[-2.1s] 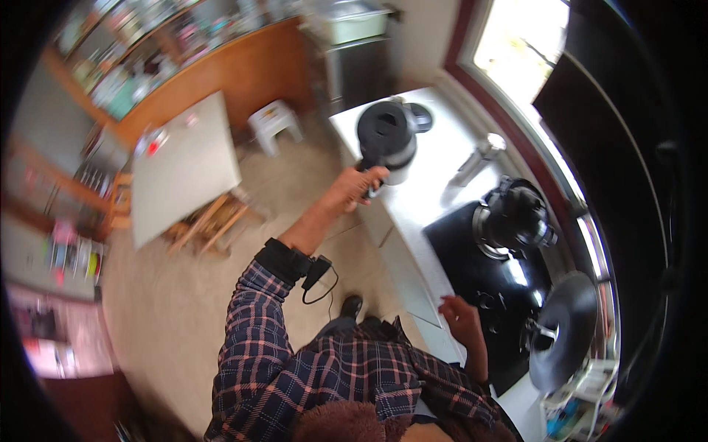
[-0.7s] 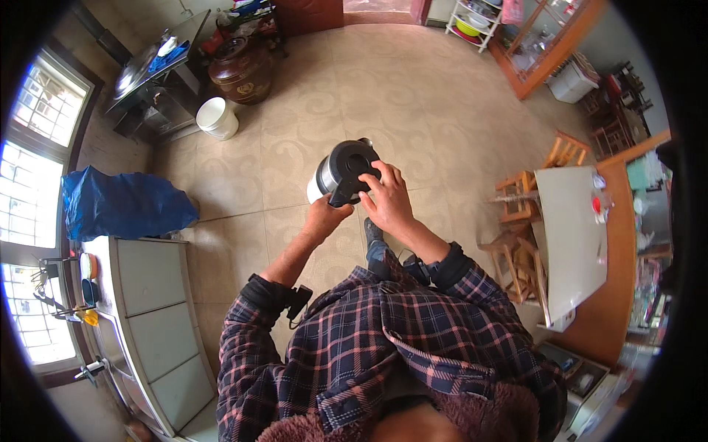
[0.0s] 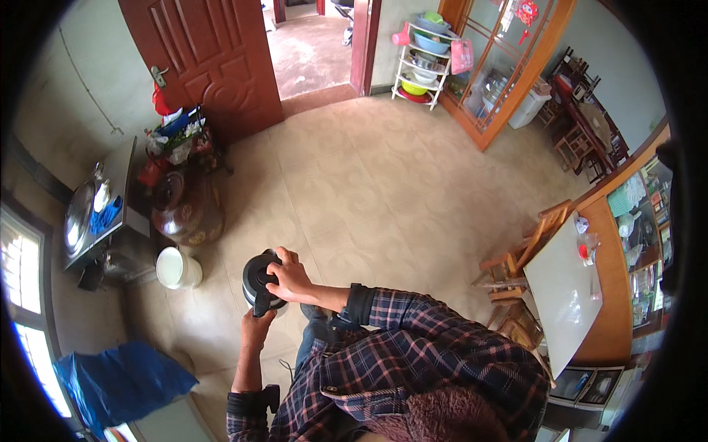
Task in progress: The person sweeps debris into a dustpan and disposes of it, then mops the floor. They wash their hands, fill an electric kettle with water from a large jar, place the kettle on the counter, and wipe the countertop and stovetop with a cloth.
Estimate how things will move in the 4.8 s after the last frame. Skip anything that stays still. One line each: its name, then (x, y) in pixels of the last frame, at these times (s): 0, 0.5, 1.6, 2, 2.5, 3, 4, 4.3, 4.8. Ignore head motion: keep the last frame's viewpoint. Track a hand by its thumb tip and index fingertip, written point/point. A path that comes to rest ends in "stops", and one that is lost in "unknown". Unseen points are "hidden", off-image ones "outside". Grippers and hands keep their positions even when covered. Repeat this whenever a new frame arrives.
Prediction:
steel and white electric kettle: (264, 284) (268, 238) (276, 340) (333, 382) (357, 373) (355, 369) (268, 375) (203, 342) (207, 259)
brown ceramic jar lid: (168, 191) (168, 191) (168, 191) (226, 237) (193, 212) (148, 165) (104, 188) stops
left hand: (272, 313)/(268, 315) (285, 268)/(277, 268) (293, 354)/(286, 367) (355, 389)/(347, 407) (379, 378)/(374, 393) (378, 374)/(372, 389) (279, 391)/(264, 396) (203, 356)/(191, 358) (190, 263)/(179, 256)
right hand: (271, 285)/(272, 273) (281, 235)/(281, 223) (264, 263)/(260, 263) (272, 241)/(262, 230) (259, 206)/(252, 197) (162, 159)/(165, 147) (412, 184)/(418, 183) (434, 220)/(438, 223) (417, 188)/(419, 192)

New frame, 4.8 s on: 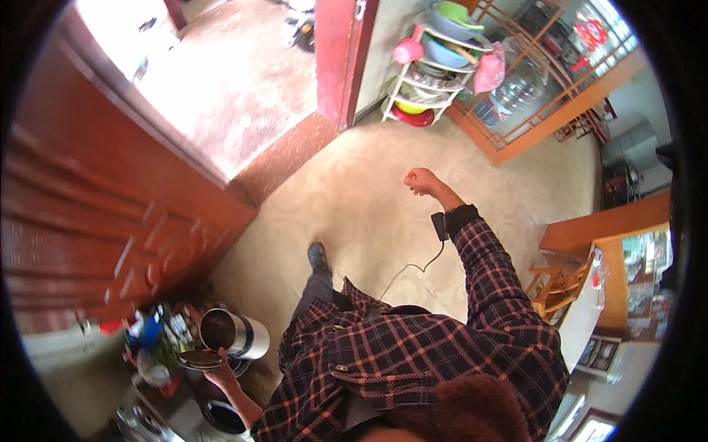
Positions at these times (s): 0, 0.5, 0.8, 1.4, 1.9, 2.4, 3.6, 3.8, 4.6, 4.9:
steel and white electric kettle: (232, 336) (211, 263) (200, 308) (284, 379) (337, 364) (358, 362) (375, 352) (359, 355) (339, 351) (325, 347)
pink plastic water ladle: (408, 50) (408, 50) (399, 65) (422, 79) (398, 89) (289, 179) (257, 327) (255, 318) (269, 343) (261, 368)
left hand: (222, 350)/(208, 349) (199, 278)/(186, 276) (189, 326)/(177, 328) (276, 399)/(267, 412) (337, 391)/(338, 398) (369, 360)/(372, 375) (395, 341)/(399, 357) (380, 343)/(380, 362) (363, 341)/(354, 363) (348, 339)/(340, 362)
right hand: (405, 181)/(406, 183) (427, 132)/(423, 135) (403, 88)/(398, 90) (433, 77)/(435, 77) (400, 92)/(400, 91) (285, 153)/(288, 155) (272, 270)/(270, 266) (273, 263)/(271, 257) (290, 268)/(296, 260) (280, 280)/(287, 269)

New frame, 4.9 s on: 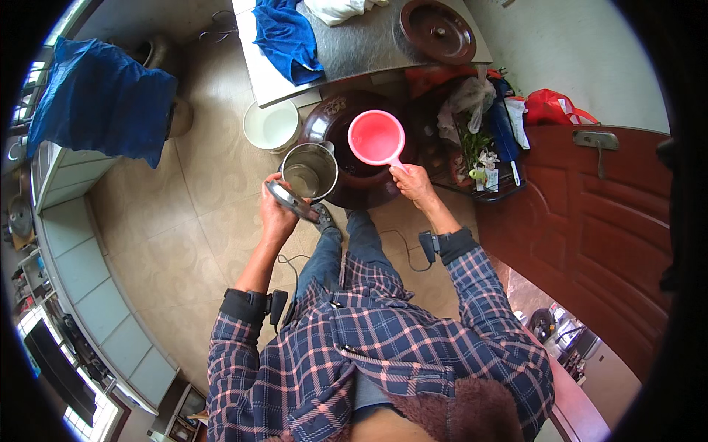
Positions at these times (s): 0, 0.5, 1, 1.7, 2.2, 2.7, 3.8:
steel and white electric kettle: (309, 175) (308, 165) (310, 165) (309, 171) (293, 180) (292, 178) (310, 178)
pink plastic water ladle: (376, 138) (347, 137) (333, 131) (371, 120) (361, 140) (357, 145) (341, 151)
left hand: (307, 201)/(286, 181) (309, 187)/(288, 167) (310, 189)/(288, 169) (314, 199)/(287, 182) (297, 210)/(269, 186) (296, 208)/(269, 184) (315, 203)/(293, 189)
right hand: (391, 168)/(396, 178) (378, 177)/(390, 180) (367, 180)/(378, 179) (385, 160)/(385, 170) (365, 165)/(367, 166) (370, 154)/(374, 166) (377, 192)/(391, 194)

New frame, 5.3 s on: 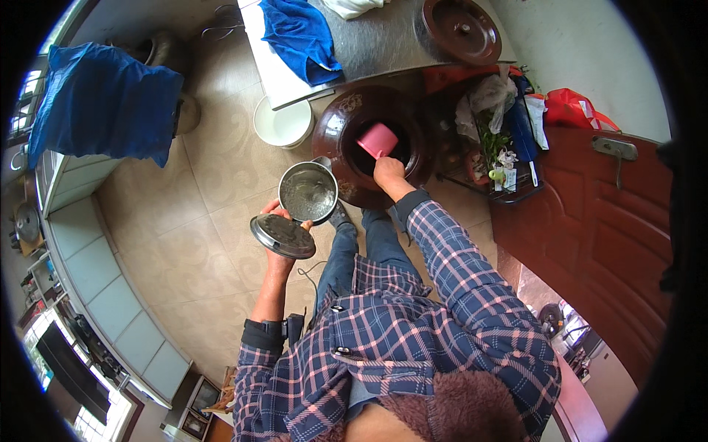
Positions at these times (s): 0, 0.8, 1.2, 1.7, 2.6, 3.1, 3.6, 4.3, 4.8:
steel and white electric kettle: (308, 194) (318, 187) (319, 184) (318, 185) (309, 190) (272, 224) (254, 241) (241, 258) (237, 316)
pink plastic water ladle: (377, 140) (394, 145) (371, 145) (359, 134) (393, 127) (395, 137) (395, 144) (406, 47) (400, 18)
left hand: (311, 222)/(284, 202) (321, 217)/(296, 202) (324, 214)/(292, 189) (324, 217)/(290, 189) (312, 224)/(286, 210) (281, 252)/(259, 250) (263, 269)/(238, 264) (250, 285)/(223, 280) (240, 346)/(224, 346)
right hand: (380, 164)/(383, 167) (417, 180)/(419, 194) (405, 200)/(416, 205) (392, 206)/(408, 206) (412, 163)/(409, 171) (400, 172)/(403, 172) (403, 181)/(404, 180) (422, 91)/(408, 96) (439, 47)/(409, 52)

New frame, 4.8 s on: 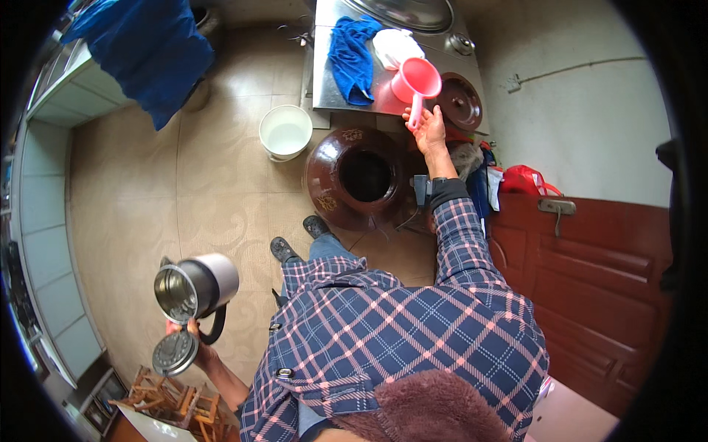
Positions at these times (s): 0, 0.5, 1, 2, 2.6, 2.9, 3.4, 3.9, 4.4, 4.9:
steel and white electric kettle: (197, 290) (180, 315) (181, 277) (203, 331) (185, 405) (156, 408) (145, 413) (117, 418) (73, 391) hidden
brown ceramic jar lid: (458, 102) (455, 102) (443, 120) (368, 178) (382, 176) hidden hidden hidden hidden hidden
left hand: (192, 322)/(174, 318) (171, 346)/(158, 342) (163, 310)/(152, 308) (193, 367)/(185, 371) (205, 416)/(197, 422) (169, 416)/(166, 422) (156, 424)/(153, 428) (127, 425)/(126, 429) (78, 402)/(78, 404) unknown
right hand: (439, 110)/(415, 108) (456, 101)/(467, 102) (441, 119)/(451, 121) (363, 181)/(374, 173) (378, 207)/(386, 210) (266, 248)/(272, 252) (151, 237)/(155, 237) (101, 272)/(106, 271) (103, 262)/(105, 263) (46, 277)/(49, 274)

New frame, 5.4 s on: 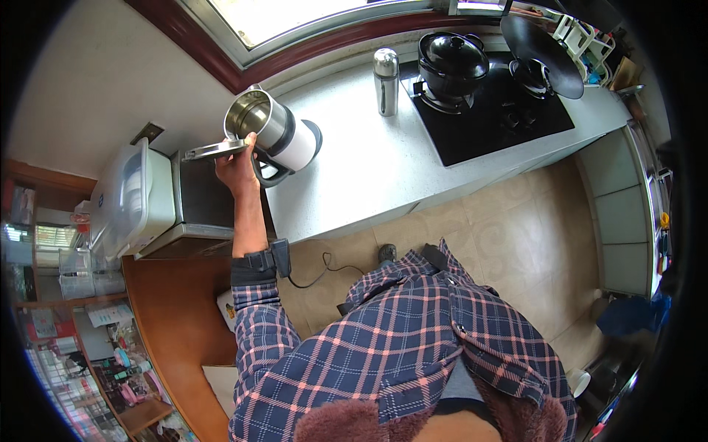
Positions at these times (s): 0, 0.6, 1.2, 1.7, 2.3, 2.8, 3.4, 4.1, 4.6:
steel and white electric kettle: (271, 134) (267, 142) (274, 145) (275, 150) (294, 161) (290, 141) (257, 149) (249, 147) (246, 145)
left hand: (252, 134)/(241, 137) (254, 138)/(236, 141) (269, 150)/(223, 163) (274, 132)/(247, 111) (291, 148)/(267, 126) (291, 130)/(264, 110) (247, 166)/(249, 162) (271, 172)/(261, 171) (272, 171)/(262, 171)
right hand: (504, 317)/(501, 322) (507, 299)/(504, 299) (502, 288)/(500, 288) (503, 289)/(501, 289) (501, 290)/(498, 290) (497, 274)/(494, 275) (495, 271)/(496, 272) (252, 115)/(244, 109) (238, 110)/(236, 105)

